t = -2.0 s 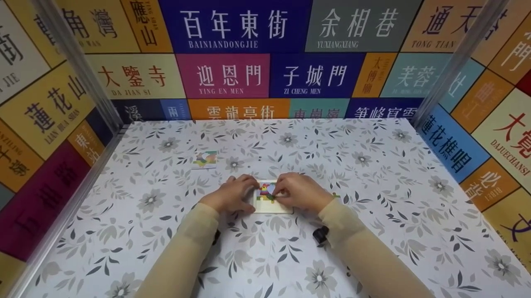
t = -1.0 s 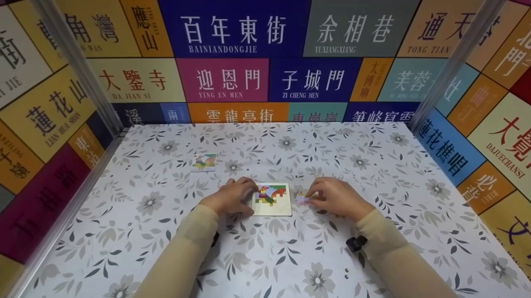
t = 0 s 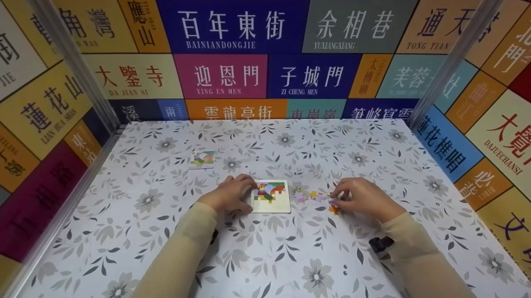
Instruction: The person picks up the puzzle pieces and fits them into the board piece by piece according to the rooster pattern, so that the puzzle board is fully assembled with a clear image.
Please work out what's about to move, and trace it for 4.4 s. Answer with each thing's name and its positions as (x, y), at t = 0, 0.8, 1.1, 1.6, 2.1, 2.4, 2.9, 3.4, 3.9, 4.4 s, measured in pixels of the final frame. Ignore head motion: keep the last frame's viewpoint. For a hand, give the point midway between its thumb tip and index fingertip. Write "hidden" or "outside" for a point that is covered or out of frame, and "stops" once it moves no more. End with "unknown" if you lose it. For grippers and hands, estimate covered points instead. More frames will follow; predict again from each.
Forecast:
orange and green puzzle piece: (334, 209) (335, 209) (333, 209) (328, 208) (312, 200) (301, 198) (283, 192) (279, 192) stops
right hand: (338, 197) (346, 207) (346, 208) (340, 206) (324, 199) (313, 197) (296, 192) (290, 192) stops

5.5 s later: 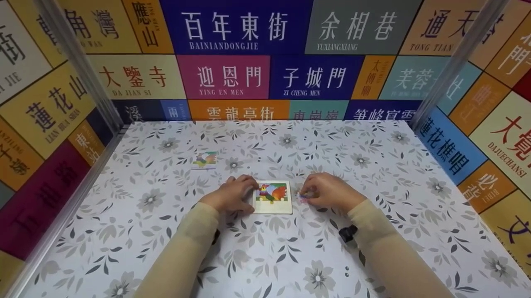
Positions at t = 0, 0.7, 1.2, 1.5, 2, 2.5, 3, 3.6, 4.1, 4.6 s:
pink and lavender puzzle piece: (303, 199) (301, 199) (296, 201) (293, 201) (286, 201) (273, 205) (264, 205) stops
right hand: (309, 195) (308, 196) (302, 197) (299, 197) (292, 200) (279, 202) (273, 204) (269, 203) (272, 202) (288, 200)

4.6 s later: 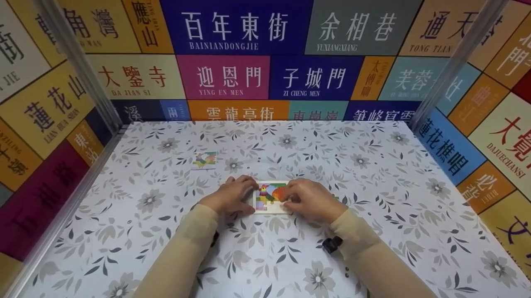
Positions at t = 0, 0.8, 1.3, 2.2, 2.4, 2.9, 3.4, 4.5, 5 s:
yellow and lavender puzzle piece: hidden hidden (317, 197) (315, 197) (316, 197) (310, 196) (296, 199) (270, 203) (270, 204)
right hand: (288, 200) (306, 197) (319, 196) (323, 196) (323, 196) (317, 196) (303, 199) (280, 204) (278, 205)

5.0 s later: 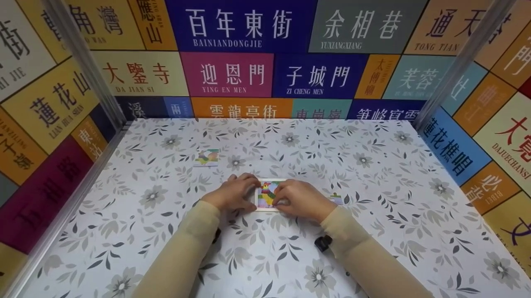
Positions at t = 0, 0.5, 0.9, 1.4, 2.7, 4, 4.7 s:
green and lavender puzzle piece: (335, 199) (335, 199) (335, 199) (335, 199) (336, 199) (312, 203) (289, 202)
right hand: (280, 203) (293, 201) (317, 194) (337, 192) (343, 198) (319, 202) (299, 201)

